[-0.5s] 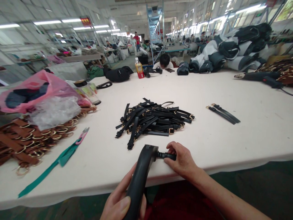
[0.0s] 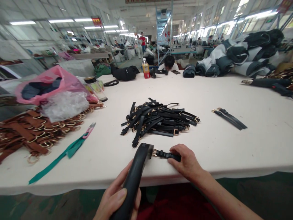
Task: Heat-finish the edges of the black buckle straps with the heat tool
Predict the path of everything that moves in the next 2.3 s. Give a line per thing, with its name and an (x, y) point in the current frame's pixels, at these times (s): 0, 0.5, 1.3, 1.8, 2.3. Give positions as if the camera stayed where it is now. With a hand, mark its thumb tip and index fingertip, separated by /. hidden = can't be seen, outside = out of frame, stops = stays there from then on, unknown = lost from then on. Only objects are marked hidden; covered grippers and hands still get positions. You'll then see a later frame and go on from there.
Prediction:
black handheld electric tool: (134, 178) (138, 182) (137, 184) (139, 183) (142, 182)
black strap with gold buckle: (173, 156) (171, 157) (170, 155) (167, 160) (172, 161)
left hand: (129, 183)/(134, 161) (132, 183)/(139, 162) (126, 188)/(134, 168) unknown
right hand: (173, 160)/(172, 154) (171, 160)/(170, 157) (168, 158)/(166, 155) (168, 163)/(164, 162) (170, 165)/(168, 161)

